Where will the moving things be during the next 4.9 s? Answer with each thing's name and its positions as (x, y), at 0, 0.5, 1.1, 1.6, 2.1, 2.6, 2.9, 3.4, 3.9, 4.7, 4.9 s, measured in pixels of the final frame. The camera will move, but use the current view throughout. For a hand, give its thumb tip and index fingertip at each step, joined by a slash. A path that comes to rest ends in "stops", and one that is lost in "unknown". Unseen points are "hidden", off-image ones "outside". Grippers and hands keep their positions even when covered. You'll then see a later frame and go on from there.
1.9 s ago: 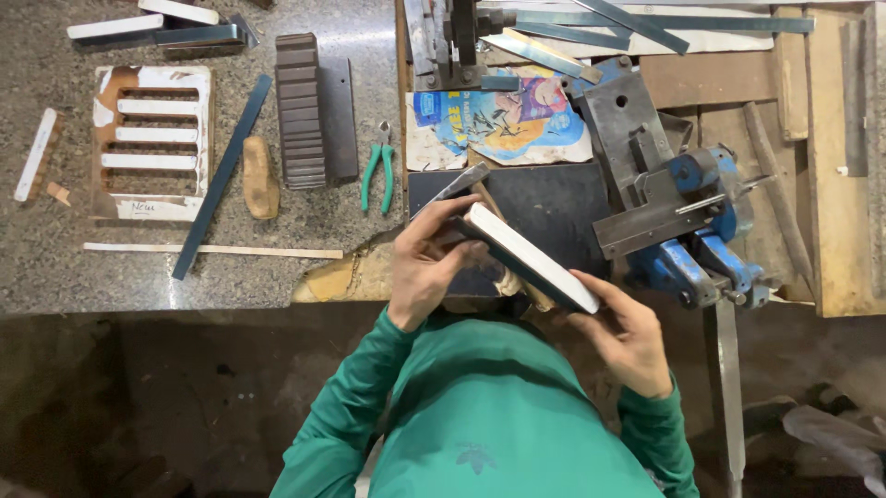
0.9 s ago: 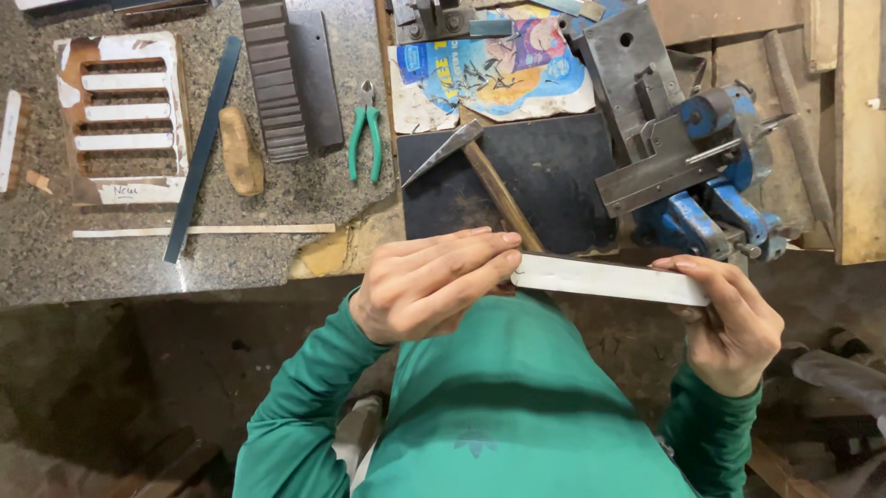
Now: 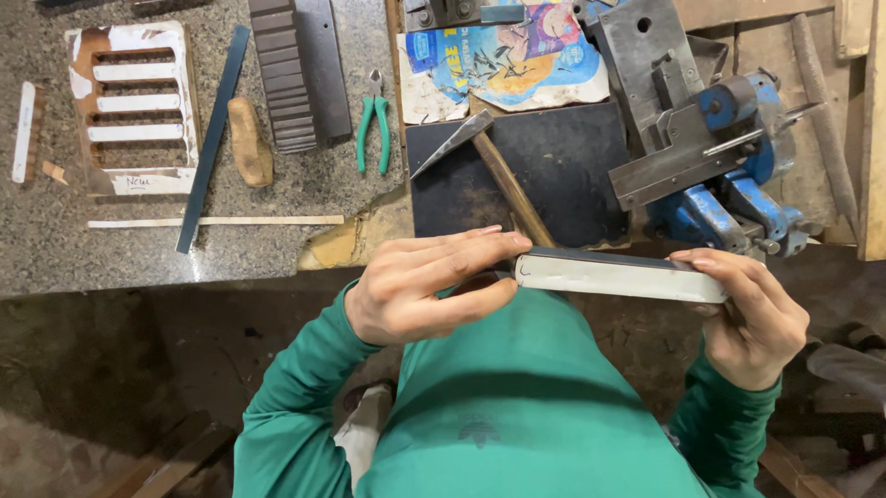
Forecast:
white-faced wooden template bar: (620, 279) (608, 262) (554, 198) (531, 170) (525, 134) stops
bent dark steel strip: (616, 259) (606, 246) (550, 211) (540, 197) (582, 146) (719, 28) (694, 38) (670, 44) (681, 30) (693, 28) (683, 29)
long steel bender lever: (765, 354) (765, 354) (765, 354) (765, 354) (765, 354) (723, 350) (725, 372) (716, 357) (715, 352) (702, 362) (699, 367)
left hand: (484, 294)/(505, 279) (485, 261)/(502, 250) (479, 223)/(480, 213) (480, 218)/(477, 211) (507, 179)/(507, 170) (633, 63)/(628, 52) (624, 71)/(630, 58) (602, 81)/(613, 69) (603, 74)/(611, 65) (616, 81)/(622, 73) (611, 84)/(619, 74)
right hand: (689, 278)/(700, 258) (672, 278)/(676, 244) (612, 203)/(606, 197) (600, 174)/(589, 170) (615, 210)/(621, 182) (720, 404)/(736, 424) (760, 460)/(776, 471) (727, 392)/(742, 399) (727, 410)/(746, 418) (723, 431)/(742, 441) (719, 430)/(737, 438)

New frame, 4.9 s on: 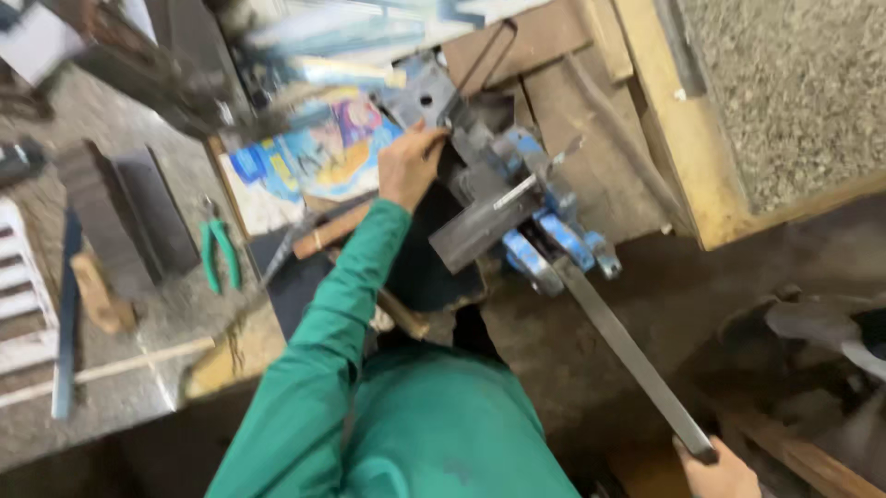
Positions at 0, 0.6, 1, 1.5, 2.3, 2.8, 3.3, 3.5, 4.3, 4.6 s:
white-faced wooden template bar: (341, 225) (341, 225) (341, 225) (341, 225) (329, 232) (345, 242) (225, 305) (231, 313) (237, 325) (248, 317)
bent dark steel strip: (482, 72) (463, 78) (430, 106) (311, 300) (281, 317) (260, 307) (232, 291) (231, 302) (228, 315) (238, 306)
long steel bender lever: (637, 360) (649, 354) (628, 321) (615, 337) stops
left hand: (440, 135)/(442, 125) (436, 135)/(435, 125) (406, 110)/(405, 102) (237, 296)/(201, 272) (254, 306)/(261, 300) (227, 296)/(239, 297) (208, 286)/(222, 280) (215, 299)/(230, 284) (233, 322)/(219, 271) (237, 314)/(232, 265)
right hand: (667, 422)/(689, 423) (691, 434)/(711, 434) (659, 384)/(687, 364) (361, 313)/(349, 276) (360, 245)/(353, 221) (366, 259)/(370, 237) (267, 332)/(262, 297) (278, 341)/(270, 309) (282, 358)/(284, 339) (282, 355)/(284, 337)

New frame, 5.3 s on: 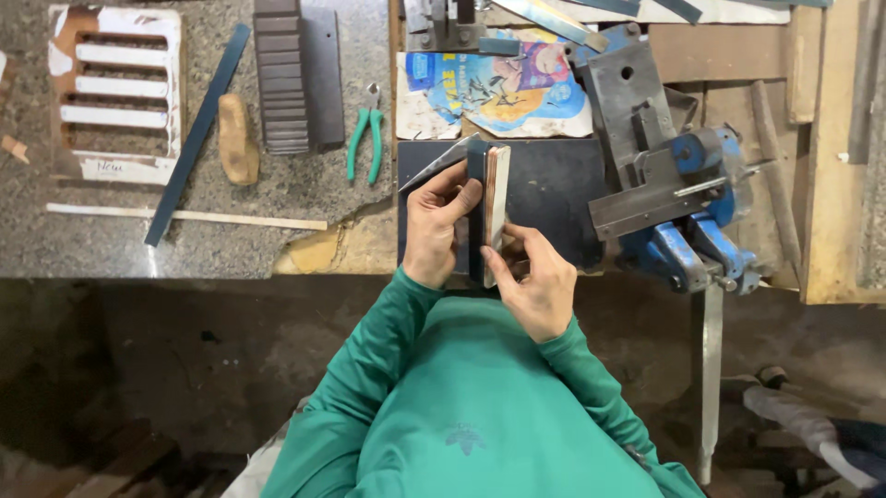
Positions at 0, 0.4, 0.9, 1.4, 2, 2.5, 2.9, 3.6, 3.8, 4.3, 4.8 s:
white-faced wooden template bar: (496, 214) (536, 200) (531, 196) (531, 196) (531, 196) (531, 196) (531, 196) (531, 196) (531, 196) (531, 196) (545, 236)
bent dark steel strip: (475, 210) (450, 171) (581, 114) (545, 100) (532, 103) (533, 102) (541, 74) (544, 53) (553, 59) (555, 48) (558, 137)
long steel bender lever: (709, 380) (709, 380) (709, 380) (680, 394) (672, 388) (669, 391) (671, 388) (661, 376) (666, 381) (682, 379) (722, 373)
left hand: (476, 185)/(482, 162) (453, 157)/(446, 130) (584, 131)/(594, 106) (596, 107)/(622, 91) (588, 106)/(611, 96) (583, 103)/(608, 92) (588, 100)/(613, 91) (584, 99)/(612, 91) (590, 97)/(617, 91) (599, 68)/(629, 59) (546, 111)/(557, 61)
right hand: (486, 247)/(505, 225) (524, 225)/(541, 214) (679, 367)/(717, 361) (702, 480)/outside (690, 464)/(714, 474) (680, 456)/(701, 461) (684, 468)/(701, 473) (678, 447)/(694, 450) (678, 452)/(699, 450) (693, 452)/(715, 452) (536, 246)/(560, 216)

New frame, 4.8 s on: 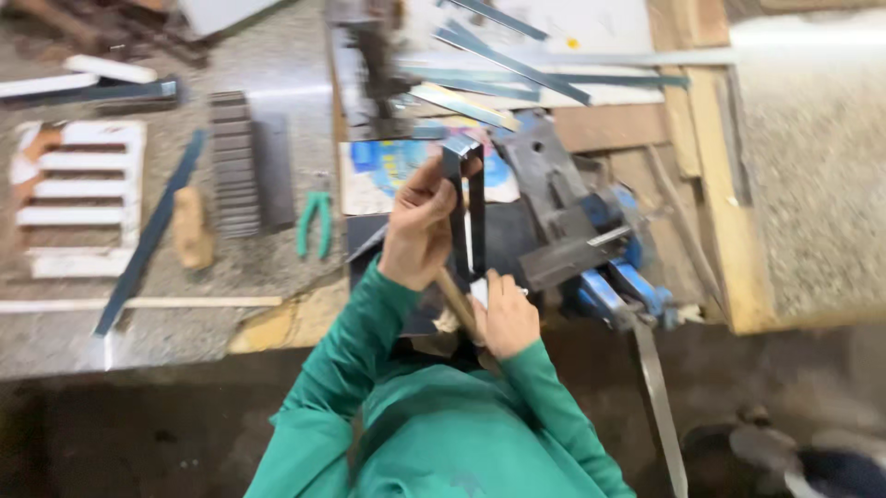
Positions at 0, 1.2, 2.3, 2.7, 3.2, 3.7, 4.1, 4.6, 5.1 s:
white-faced wooden template bar: (479, 290) (362, 251) (342, 275) (344, 287) (324, 278) hidden hidden hidden hidden
bent dark steel strip: (465, 208) (338, 252) (323, 277) (325, 289) (312, 283) (270, 281) (281, 247) (284, 244) (287, 254)
wooden-handled hammer: (447, 288) (447, 288) (447, 288) (447, 288) (447, 288) (445, 246) (367, 271) (318, 240) (320, 248)
left hand: (452, 188)/(456, 151) (305, 232)/(324, 208) (236, 245)/(294, 196) (238, 260)/(297, 224) (255, 261)/(302, 243) (261, 249)/(276, 242) (282, 242)/(292, 239) (287, 243)/(289, 236) (290, 248)/(293, 242)
right hand: (473, 300)/(490, 272) (370, 306)/(376, 271) (382, 317)/(383, 269) (382, 320)/(387, 278) (366, 325)/(360, 275) (430, 253)/(439, 228) (346, 273)/(353, 243) (301, 243)/(297, 209) (303, 247)/(302, 217)

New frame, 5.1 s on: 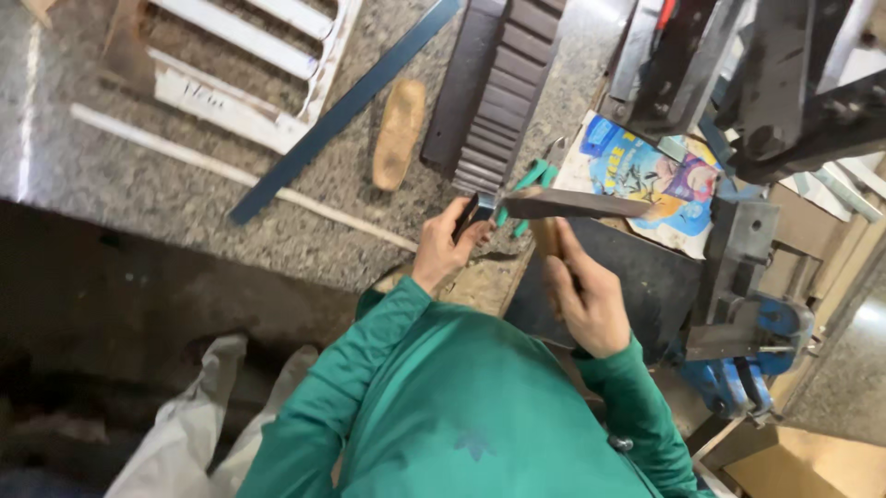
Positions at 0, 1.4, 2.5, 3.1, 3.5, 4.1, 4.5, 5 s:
white-faced wooden template bar: hidden (526, 322) (611, 399) (621, 413) (597, 379) (618, 356) (668, 323) (670, 331)
bent dark steel strip: (472, 217) (499, 293) (570, 344) (573, 359) (557, 340) (576, 324) (690, 289) (772, 283)
wooden-handled hammer: (554, 266) (585, 321) (592, 328) stops
left hand: (484, 216)/(483, 205) (478, 266)/(527, 252) (603, 360)/(624, 287) (620, 396)/(620, 287) (583, 332)/(589, 294) (596, 288)/(601, 276) (686, 303)/(705, 290) (757, 305)/(781, 307)
right hand: (551, 266)/(558, 220) (601, 301)/(624, 268) (571, 402)/(584, 358) (570, 430)/(575, 369) (560, 402)/(550, 372) (586, 384)/(558, 351) (609, 336)/(613, 323) (647, 448)/(672, 456)

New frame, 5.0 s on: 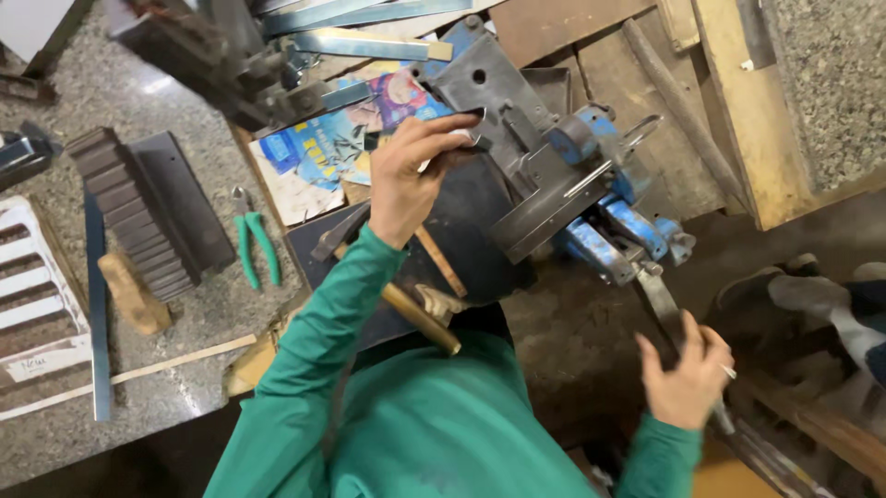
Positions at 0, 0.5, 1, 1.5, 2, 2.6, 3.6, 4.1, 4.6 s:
white-faced wooden template bar: (435, 255) (435, 255) (435, 255) (435, 255) (435, 255) (435, 255) (372, 303) (241, 335) (287, 315)
bent dark steel strip: (432, 131) (434, 70) (430, 70) (436, 74) (461, 84) (433, 77) (235, 325) (231, 329) (266, 331)
long steel bender lever: (671, 332) (668, 352) (645, 336) (655, 349) (643, 341) (659, 334) (518, 486) stops
left hand: (460, 155)/(466, 141) (461, 108)/(475, 98) (456, 108)/(472, 99) (448, 109)/(465, 100) (451, 112)/(469, 106) (448, 110)/(465, 95) (172, 298)/(181, 267) (177, 302)/(178, 276) (209, 298)/(215, 267)
right hand: (648, 332)/(685, 323) (711, 411)/(732, 416) (671, 384)/(692, 381) (690, 405)/(708, 406) (666, 391)/(691, 384) (673, 387)/(700, 384) (392, 353)/(401, 313) (313, 382)/(313, 346) (344, 359)/(342, 328)

